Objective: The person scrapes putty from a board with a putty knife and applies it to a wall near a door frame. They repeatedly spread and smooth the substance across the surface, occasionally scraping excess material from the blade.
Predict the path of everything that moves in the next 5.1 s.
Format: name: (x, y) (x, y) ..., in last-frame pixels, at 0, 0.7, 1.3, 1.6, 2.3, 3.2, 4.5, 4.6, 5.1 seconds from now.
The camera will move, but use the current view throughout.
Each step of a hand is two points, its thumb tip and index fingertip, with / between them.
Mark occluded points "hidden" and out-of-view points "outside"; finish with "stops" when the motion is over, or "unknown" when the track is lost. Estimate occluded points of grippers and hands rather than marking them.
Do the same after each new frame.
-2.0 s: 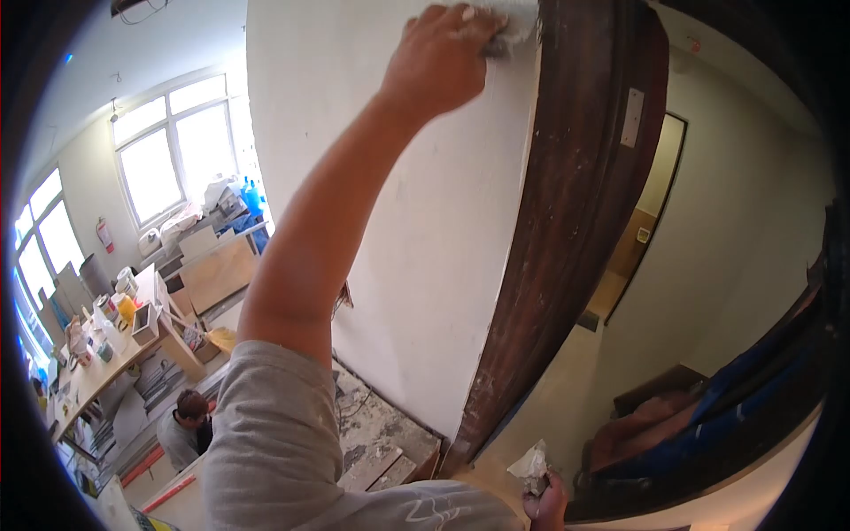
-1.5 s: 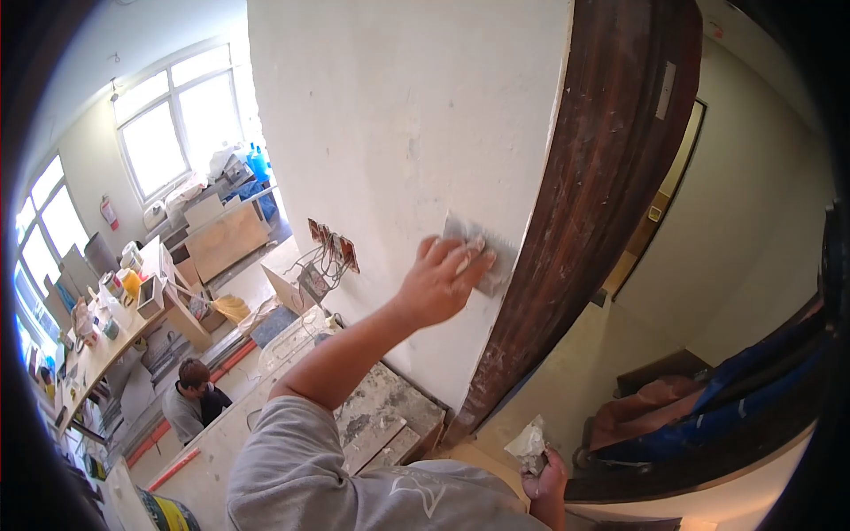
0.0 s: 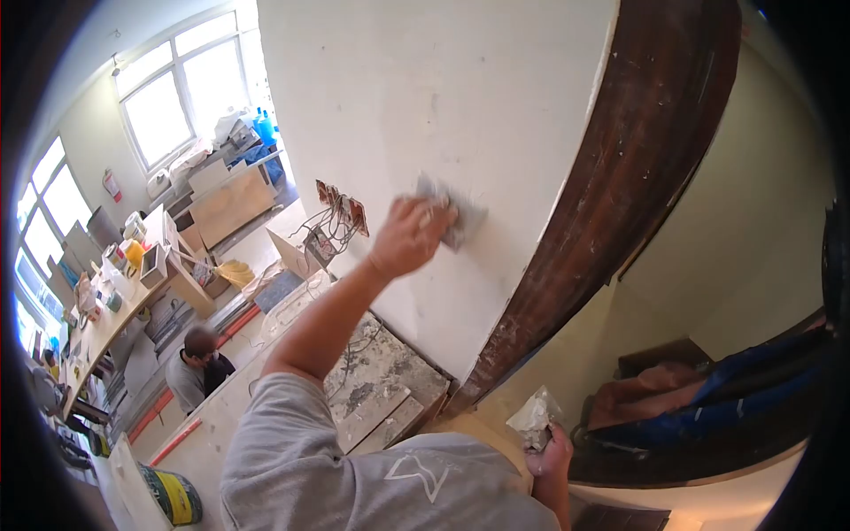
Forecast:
flat metal putty scraper: (453, 214) (435, 360) (399, 338) (419, 337) outside outside hidden hidden (438, 122)
metal plate loaded with putty: (535, 417) (478, 351) (459, 345) (478, 339) (539, 398) (543, 408) (550, 413) stops
left hand: (434, 230)/(454, 209) (415, 381)/(435, 358) (380, 355)/(402, 352) (392, 359)/(417, 356) outside outside unknown
right hand: (552, 419)/(544, 412) (500, 345)/(482, 336) (476, 332)/(464, 327) (492, 333)/(484, 326) (550, 406)/(541, 400) (553, 424)/(549, 411) (553, 429)/(552, 416) (557, 428)/(551, 421) (562, 419)/(554, 411)

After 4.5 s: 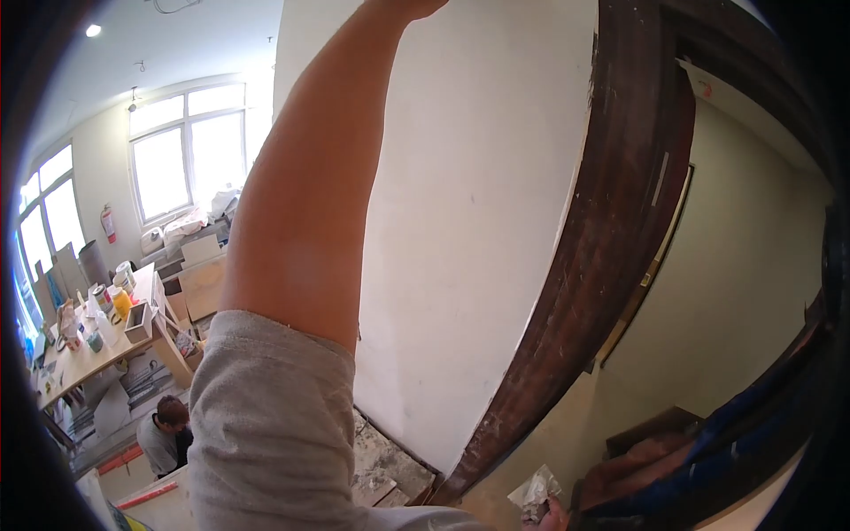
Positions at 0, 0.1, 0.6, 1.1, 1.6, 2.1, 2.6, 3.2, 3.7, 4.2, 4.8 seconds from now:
flat metal putty scraper: hidden hidden (432, 248) (420, 378) (442, 294) (477, 149) (440, 355) (399, 349) (409, 351) (388, 349) (374, 247)
metal plate loaded with putty: (535, 493) (536, 496) (532, 497) (526, 497) (527, 501) (531, 509) (529, 506) (521, 509) stops
left hand: outside outside (410, 272)/(432, 242) (408, 389)/(419, 376) outside (447, 171)/(473, 138) (430, 372)/(446, 355) (385, 353)/(397, 348) (393, 354)/(401, 352) (376, 347)/(382, 346) (361, 262)/(377, 242)
right hand: (540, 505)/(538, 495) (544, 505)/(538, 500) (548, 497)/(540, 490) (539, 500)/(533, 497) (522, 522)/(534, 503) (546, 510)/(539, 504) (545, 507)/(536, 501) (537, 512)/(529, 506) (540, 515)/(532, 510) (543, 510)/(534, 507) (537, 507)/(528, 502)

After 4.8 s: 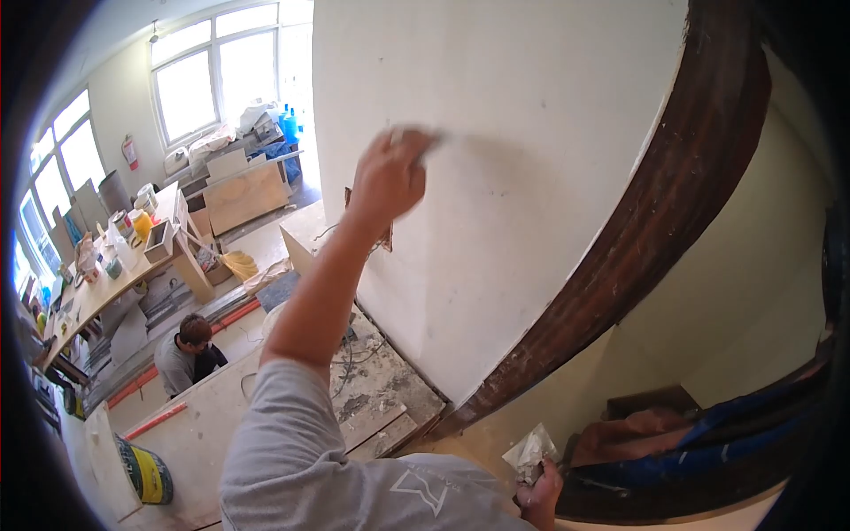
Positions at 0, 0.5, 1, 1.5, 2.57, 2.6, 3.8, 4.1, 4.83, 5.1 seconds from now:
flat metal putty scraper: (428, 143) (468, 157) (442, 296) hidden (458, 385) (464, 389) (419, 349) (392, 327) (398, 368) (428, 382)
metal plate loaded with putty: (531, 453) (539, 462) (535, 452) (529, 455) (513, 430) (510, 424) (465, 339) (433, 380) (480, 378) (477, 393)
left hand: (412, 159)/(433, 138) (449, 180)/(470, 156) (431, 303)/(447, 285) (557, 21)/outside (448, 404)/(454, 385) (452, 411)/(458, 391) (413, 387)/(434, 374) (377, 339)/(377, 329) (399, 369)/(397, 358) (423, 382)/(419, 369)
right hand: (545, 457)/(538, 450) (555, 467)/(547, 460) (551, 457)/(543, 450) (545, 458)/(536, 450) (519, 437)/(517, 427) (522, 426)/(515, 419) (470, 362)/(462, 349) (446, 382)/(443, 372) (506, 372)/(492, 363) (499, 388)/(489, 379)

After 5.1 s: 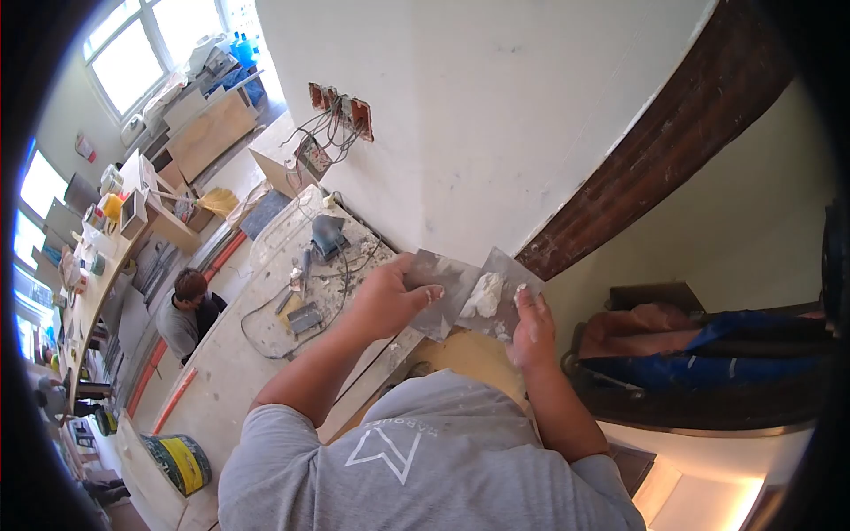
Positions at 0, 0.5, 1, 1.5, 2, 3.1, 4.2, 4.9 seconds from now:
flat metal putty scraper: (440, 291) (490, 210) (479, 208) (537, 192) (481, 227) (531, 199) outside (447, 252)
metal plate loaded with putty: (498, 296) (537, 339) (552, 359) (550, 362) (547, 364) (546, 359) stops
left hand: (434, 292)/(427, 276) (484, 213)/(472, 203) (467, 206)/(469, 196) (519, 179)/(525, 179) (469, 220)/(468, 221) (515, 190)/(519, 192) outside (438, 259)/(434, 252)
right hand: (523, 289)/(509, 278) (558, 334)/(542, 324) (574, 357)/(560, 345) (569, 362)/(557, 349) (564, 369)/(556, 355) (566, 363)/(558, 352) (570, 353)/(556, 341) (572, 357)/(559, 344)

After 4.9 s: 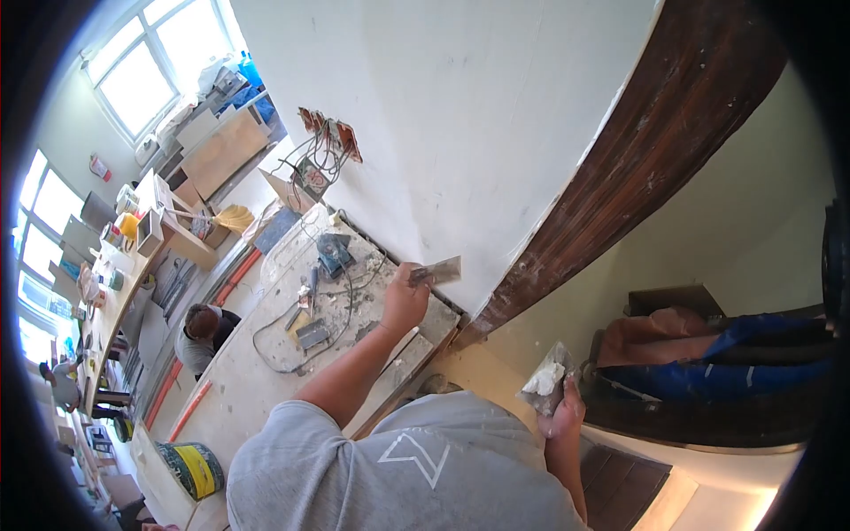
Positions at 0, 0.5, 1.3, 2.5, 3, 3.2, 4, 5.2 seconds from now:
flat metal putty scraper: (437, 272) (478, 265) (484, 268) (438, 252) (448, 166) (423, 121) (414, 208) (373, 285)
metal plate loaded with putty: (547, 378) (536, 371) (543, 374) (520, 366) (529, 376) (525, 370) (531, 372) (477, 308)
left hand: (428, 279)/(424, 272) (475, 267)/(466, 258) (471, 270)/(478, 266) (419, 250)/(431, 247) (426, 163)/(440, 155) (399, 126)/(398, 114) (405, 191)/(408, 198) (373, 296)/(373, 279)
right hand: (569, 377)/(557, 363) (559, 366)/(547, 355) (565, 372)/(552, 359) (541, 360)/(529, 351) (545, 370)/(535, 357) (544, 367)/(532, 354) (549, 369)/(538, 356) (493, 300)/(480, 294)

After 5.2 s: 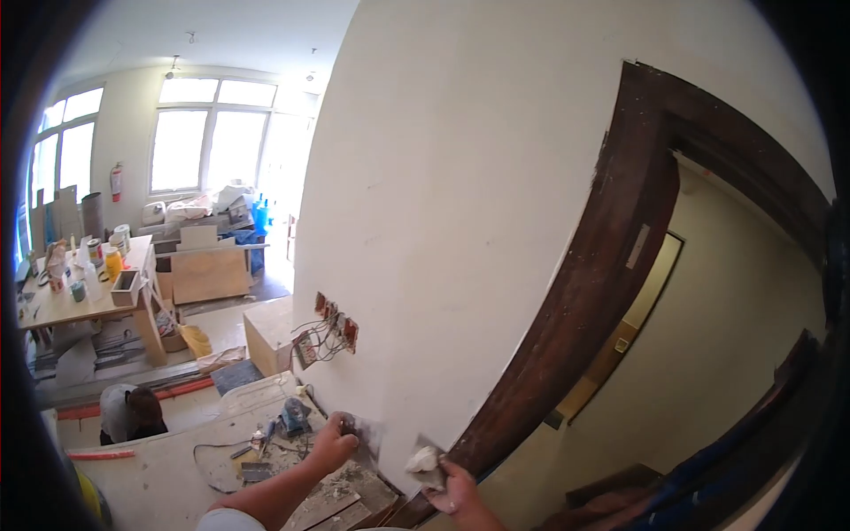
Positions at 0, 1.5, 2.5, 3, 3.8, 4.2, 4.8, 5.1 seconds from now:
flat metal putty scraper: (359, 431) (403, 433) (591, 30) (599, 61) (598, 72) (571, 70) (597, 70) (577, 138)
metal plate loaded with putty: (428, 463) (442, 461) (532, 511) (535, 507) (523, 503) (517, 504) stops
left hand: (358, 438)/(358, 428) (379, 438)/(399, 434) (561, 24)/(582, 23) (572, 70)/(591, 63) (568, 77)/(590, 66) (546, 78)/(568, 68) (566, 74)/(587, 65) (548, 147)/(572, 132)
right hand: (441, 458)/(431, 455) (457, 453)/(445, 449) (548, 515)/(540, 519) (550, 512)/(540, 515) (530, 513)/(524, 510) (527, 511)/(522, 511) (534, 510)/(527, 509) (535, 510)/(527, 509)

